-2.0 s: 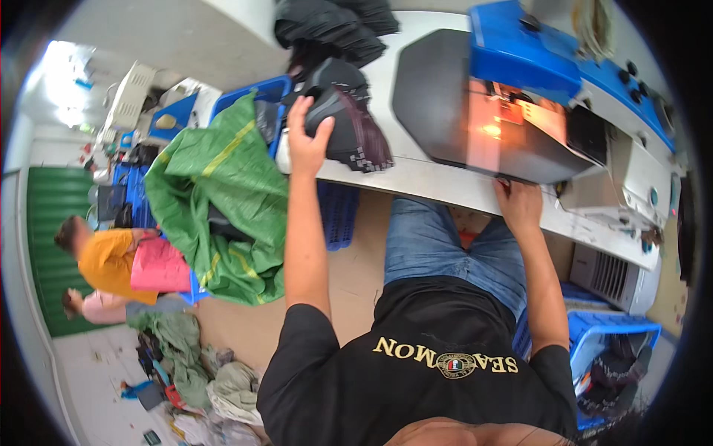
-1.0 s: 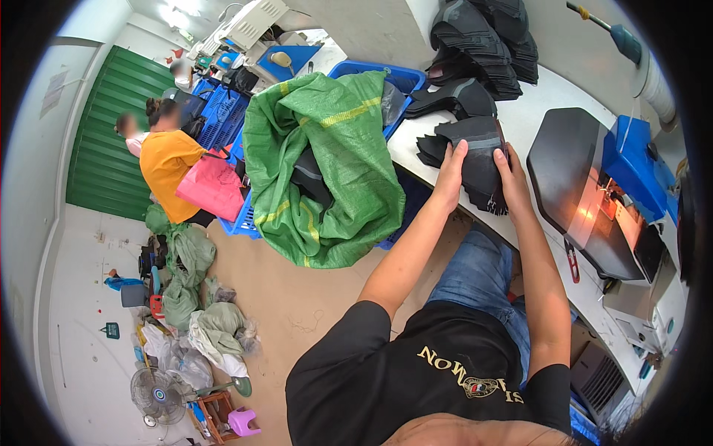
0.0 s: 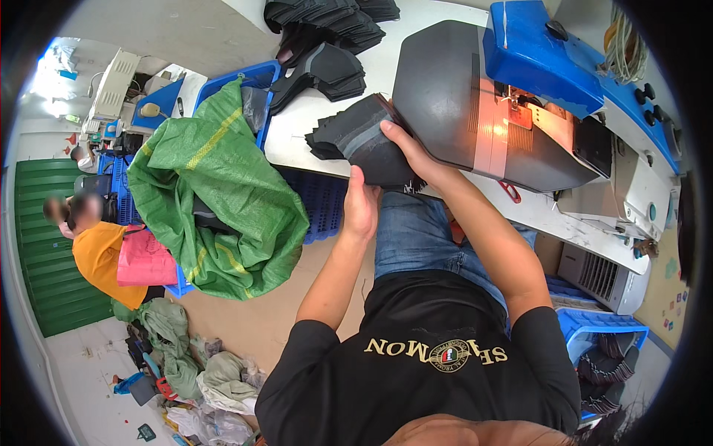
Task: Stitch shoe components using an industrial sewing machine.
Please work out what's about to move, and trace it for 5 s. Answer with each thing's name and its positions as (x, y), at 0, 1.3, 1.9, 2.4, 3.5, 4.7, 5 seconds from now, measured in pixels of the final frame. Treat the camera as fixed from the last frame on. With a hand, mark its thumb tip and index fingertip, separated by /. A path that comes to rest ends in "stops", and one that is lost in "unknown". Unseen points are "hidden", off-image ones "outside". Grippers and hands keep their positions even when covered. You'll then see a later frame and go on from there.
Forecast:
stack of black shoe pieces with maroon edges: (365, 140) (371, 135) (376, 135) (385, 181) (385, 197) (405, 224) (410, 244)
left hand: (350, 165)/(368, 148) (334, 141)/(357, 124) (343, 133)/(360, 122) (344, 193)/(360, 176) (347, 210)/(375, 188) (369, 258)/(410, 217) (372, 279)/(388, 231)
right hand: (383, 121)/(390, 110) (396, 127)/(406, 110) (407, 120)/(408, 103) (407, 186)/(416, 152) (411, 214)/(429, 166) (428, 297)/(461, 203) (442, 302)/(471, 221)

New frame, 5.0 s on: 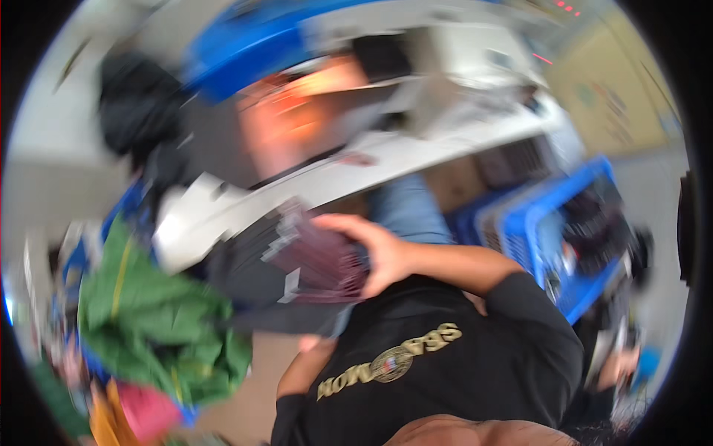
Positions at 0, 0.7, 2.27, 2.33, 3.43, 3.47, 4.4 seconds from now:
stack of black shoe pieces with maroon edges: (292, 270) (529, 191) (558, 218) (559, 218) (555, 226) stops
left hand: (284, 318)/(280, 269) (385, 267)/(384, 248) (373, 235)/(376, 232) stops
right hand: (353, 300)/(322, 216) (601, 231)/(586, 174) (560, 229)/(561, 234) (553, 227)/(556, 234) (565, 236)/(562, 237) (560, 236)/(555, 238) (577, 213)/(589, 233)

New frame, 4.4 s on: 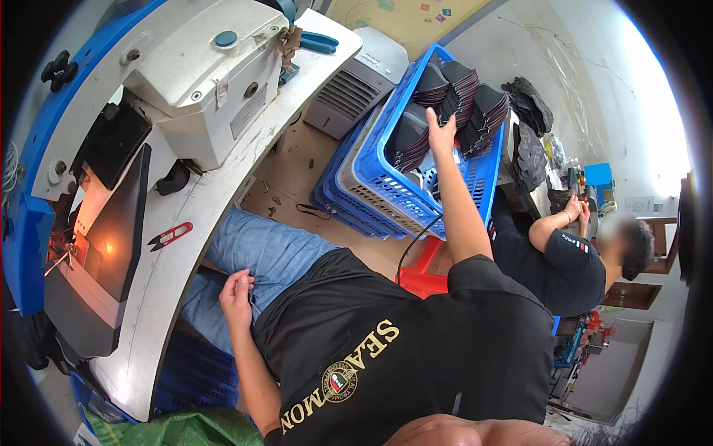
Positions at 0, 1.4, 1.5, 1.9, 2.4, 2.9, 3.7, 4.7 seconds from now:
left hand: (243, 276)/(247, 272) (238, 265)/(245, 271) (238, 266)/(245, 272) (238, 266)/(245, 272) (250, 258)/(257, 262) (249, 254)/(256, 260) (165, 390)/(160, 391) outside
right hand: (428, 111)/(454, 118) (416, 119)/(434, 127) (417, 117)/(434, 124) (423, 111)/(435, 118) (430, 109)/(428, 115) (432, 109)/(448, 112) (259, 258)/(254, 252) (254, 252)/(253, 248)

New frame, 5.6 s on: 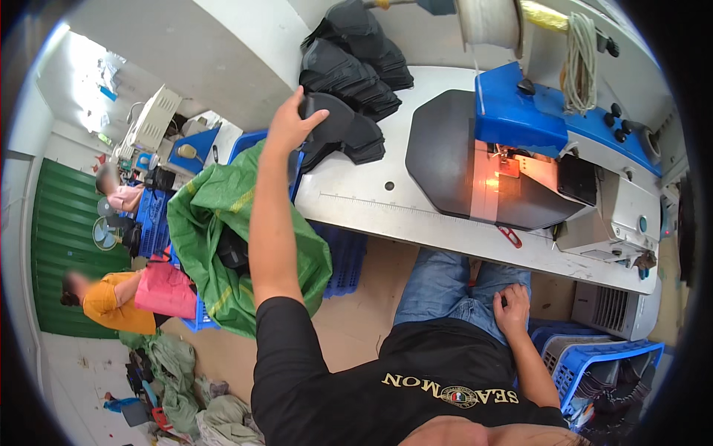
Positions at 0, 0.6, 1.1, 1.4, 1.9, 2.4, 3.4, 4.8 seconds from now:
thin stack of black shoe pieces: (328, 120) (360, 132) (354, 131) stops
left hand: (325, 112)/(308, 92) (356, 128)/(349, 113) (378, 219)/(366, 200) (385, 222)/(375, 205) (383, 222)/(374, 204) (343, 238)/(334, 228) (208, 224)/(195, 232) (222, 211)/(214, 214)
right hand: (499, 296)/(503, 299) (497, 291)/(502, 295) (499, 286)/(503, 289) (490, 277)/(497, 281) (471, 285)/(480, 282) (458, 291)/(466, 286) (451, 294)/(461, 292) (422, 302)/(432, 298)

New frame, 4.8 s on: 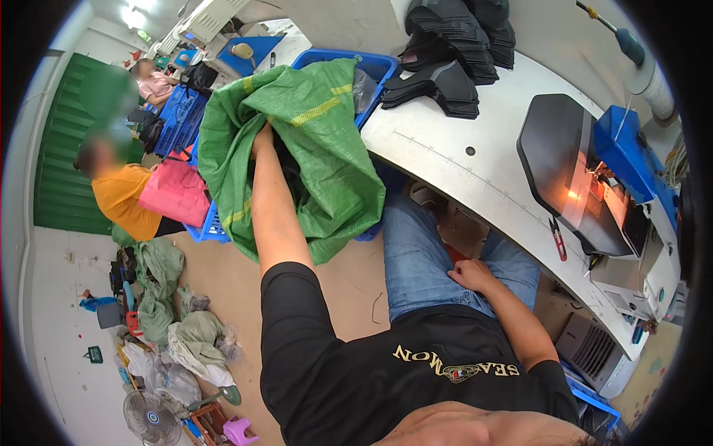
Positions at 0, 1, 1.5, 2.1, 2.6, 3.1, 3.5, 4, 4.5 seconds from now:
stack of black shoe pieces with gray stripe: hidden (228, 194) (309, 215) (449, 229) (444, 241) (461, 230) (494, 178) (495, 164) (438, 52)
left hand: (268, 118)/(257, 120) (218, 194)/(199, 193) (254, 251)/(235, 215) (436, 216)/(441, 186) (401, 222)/(430, 208) (453, 232)/(439, 178) (480, 214)/(457, 174) (483, 193)/(470, 160) (409, 62)/(403, 46)
right hand: (449, 275)/(458, 275) (452, 265)/(459, 265) (429, 264)/(433, 232) (475, 263)/(484, 216) (458, 279)/(474, 226) (503, 239)/(475, 223) (538, 180)/(522, 171) (511, 185)/(495, 186) (480, 234)/(489, 222)

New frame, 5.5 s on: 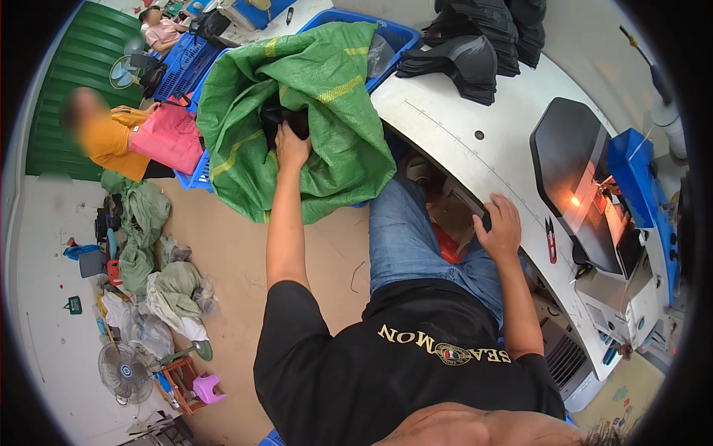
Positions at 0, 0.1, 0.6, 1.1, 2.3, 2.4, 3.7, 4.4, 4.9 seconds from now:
small stack of black shoe pieces: (283, 123) (284, 117) (236, 134) (449, 65) (476, 60) (475, 61) (465, 56) stops
thick stack of black shoe pieces: hidden hidden hidden hidden hidden hidden (285, 119) (253, 119) (372, 179)
left hand: (312, 131)/(282, 119) (313, 121)/(284, 114) (213, 158)/(218, 151) (425, 48)/(438, 44) (480, 40)/(469, 33) (478, 38)/(467, 31) (319, 119)/(285, 107) (230, 145)/(222, 131) (312, 163)/(325, 142)
right hand: (479, 218)/(489, 205) (480, 218)/(489, 205) (478, 219)/(488, 207) (475, 219)/(486, 208) (471, 225)/(480, 218) (472, 225)/(481, 218) (481, 220)/(487, 213) stops

